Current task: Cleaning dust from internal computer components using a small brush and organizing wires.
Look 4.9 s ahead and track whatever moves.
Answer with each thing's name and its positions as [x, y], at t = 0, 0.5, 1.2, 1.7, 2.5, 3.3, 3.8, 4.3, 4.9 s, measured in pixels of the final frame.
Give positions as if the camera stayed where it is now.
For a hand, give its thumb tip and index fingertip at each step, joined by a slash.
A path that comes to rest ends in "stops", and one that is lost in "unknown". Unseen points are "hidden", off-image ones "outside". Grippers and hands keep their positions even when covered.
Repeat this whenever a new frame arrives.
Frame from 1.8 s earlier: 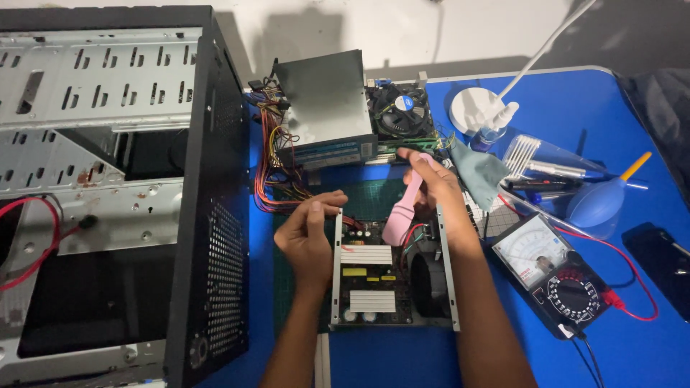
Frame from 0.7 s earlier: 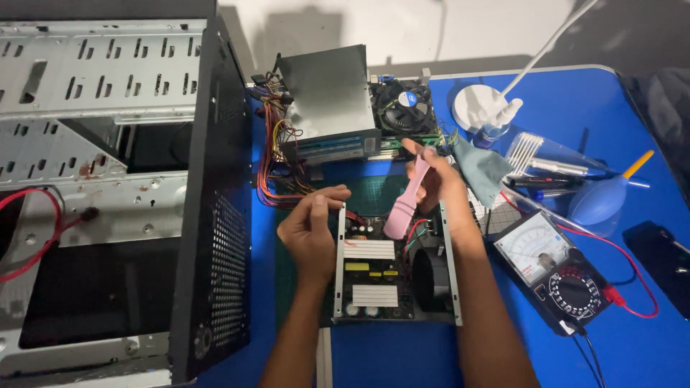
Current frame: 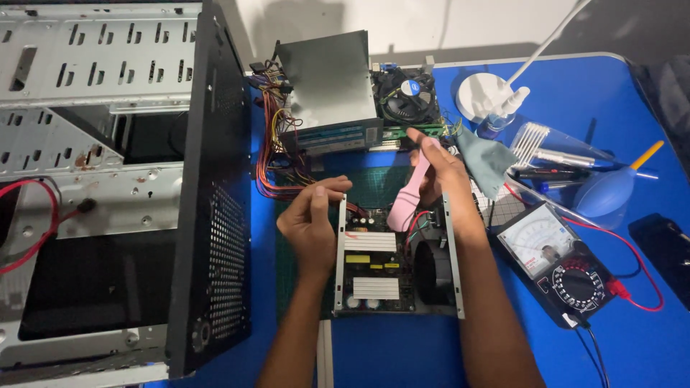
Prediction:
pink cleaning brush: [411, 189] [409, 192] [414, 194] [415, 192] [412, 187] [410, 190] [380, 202] [377, 201] [384, 206]
right hand: [428, 141]/[413, 133] [419, 140]/[403, 161] [415, 140]/[400, 150] [423, 140]/[407, 146] [433, 138]/[416, 141] [432, 138]/[415, 140] [408, 166]/[391, 161] [410, 163]/[395, 157] [411, 169]/[403, 151]

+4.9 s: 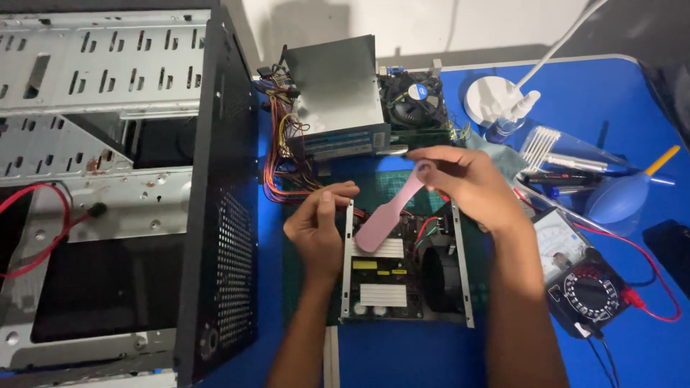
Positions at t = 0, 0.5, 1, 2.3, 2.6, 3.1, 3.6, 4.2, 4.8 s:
right hand: [420, 172]/[412, 154] [373, 201]/[400, 185] [403, 180]/[391, 166] [423, 172]/[399, 164] [424, 168]/[401, 156] [424, 172]/[401, 178] [423, 173]/[402, 180] [419, 173]/[398, 184] [425, 173]/[408, 186]

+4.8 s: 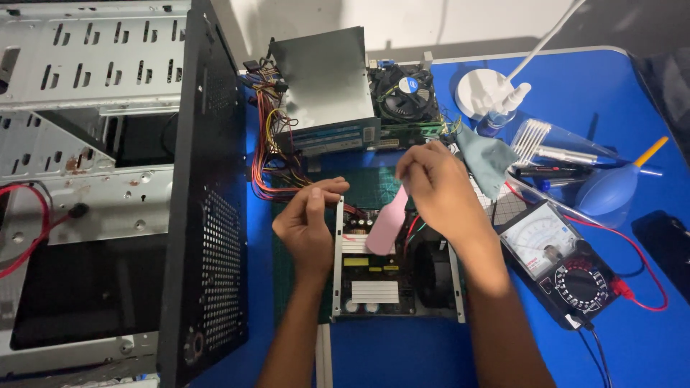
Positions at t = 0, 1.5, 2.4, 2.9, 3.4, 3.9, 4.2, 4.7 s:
pink cleaning brush: [395, 210] [376, 209] [377, 207] [388, 220] [385, 232] [385, 232] [396, 233] [406, 229]
open power supply unit: [397, 265] [397, 265] [397, 265] [397, 265] [397, 265] [397, 265] [401, 266] [411, 256]
left hand: [315, 185]/[340, 200] [317, 186]/[341, 200] [316, 185]/[340, 201] [316, 185]/[340, 201] [316, 185]/[340, 198] [325, 188]/[348, 199] [344, 213]/[354, 227] [339, 209]/[345, 233]
right hand: [416, 167]/[399, 181] [411, 167]/[390, 165] [415, 166]/[393, 167] [409, 172]/[391, 180] [402, 182]/[386, 186] [409, 181]/[393, 182] [417, 180]/[400, 178] [428, 177]/[411, 177]

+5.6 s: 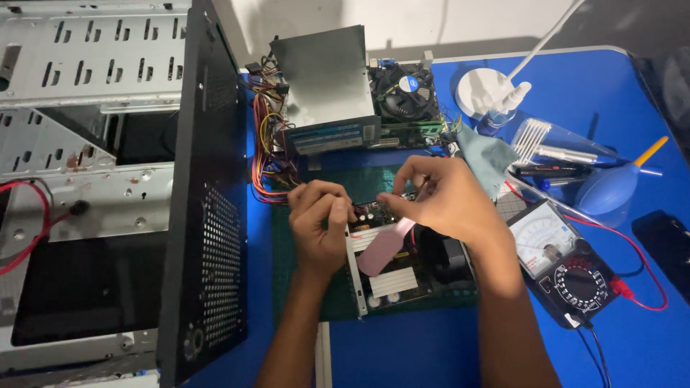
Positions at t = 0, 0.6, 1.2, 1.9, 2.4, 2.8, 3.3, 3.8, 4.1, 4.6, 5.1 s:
pink cleaning brush: [395, 236] [407, 231] [380, 237] [379, 231] [379, 245] [377, 228] [372, 240] [374, 239] [381, 243] [391, 238] [391, 237]
left hand: [343, 197]/[348, 227] [343, 196]/[347, 227] [344, 196]/[346, 228] [358, 217]/[345, 227] [359, 204]/[345, 228] [353, 199]/[341, 229] [351, 210]/[340, 228] [353, 205]/[347, 222] [354, 203]/[346, 222] stops
right hand: [390, 205]/[399, 197] [407, 180]/[406, 167] [385, 208]/[379, 201] [373, 195]/[368, 168] [365, 218]/[361, 180] [382, 186]/[373, 158] [374, 199]/[365, 172] [372, 187]/[360, 172] [379, 181]/[365, 173] [388, 178]/[367, 173] [386, 185]/[370, 178]

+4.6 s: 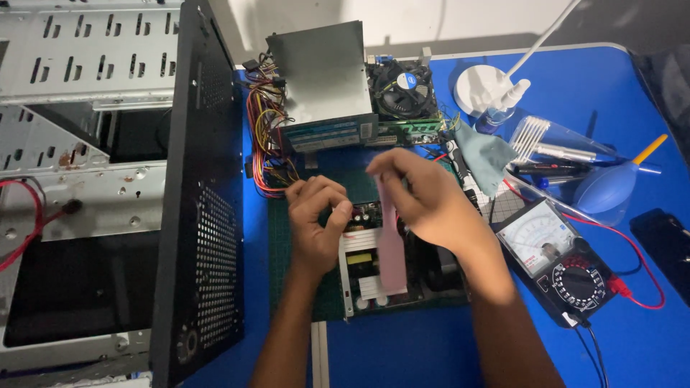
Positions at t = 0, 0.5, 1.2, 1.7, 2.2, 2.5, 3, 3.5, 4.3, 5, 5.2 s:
pink cleaning brush: [389, 236] [389, 235] [378, 231] [372, 233] [382, 242] [389, 238] [400, 245] [394, 230] [443, 175] [429, 167] [414, 168]
right hand: [386, 175]/[365, 170] [384, 182]/[367, 175] [384, 175]/[367, 171] [378, 177]/[362, 172] [381, 186]/[364, 181] [386, 184]/[367, 178] [383, 190]/[365, 189] [384, 177]/[368, 164] [479, 114]/[482, 94] [479, 113]/[485, 106] [459, 113]/[467, 106]

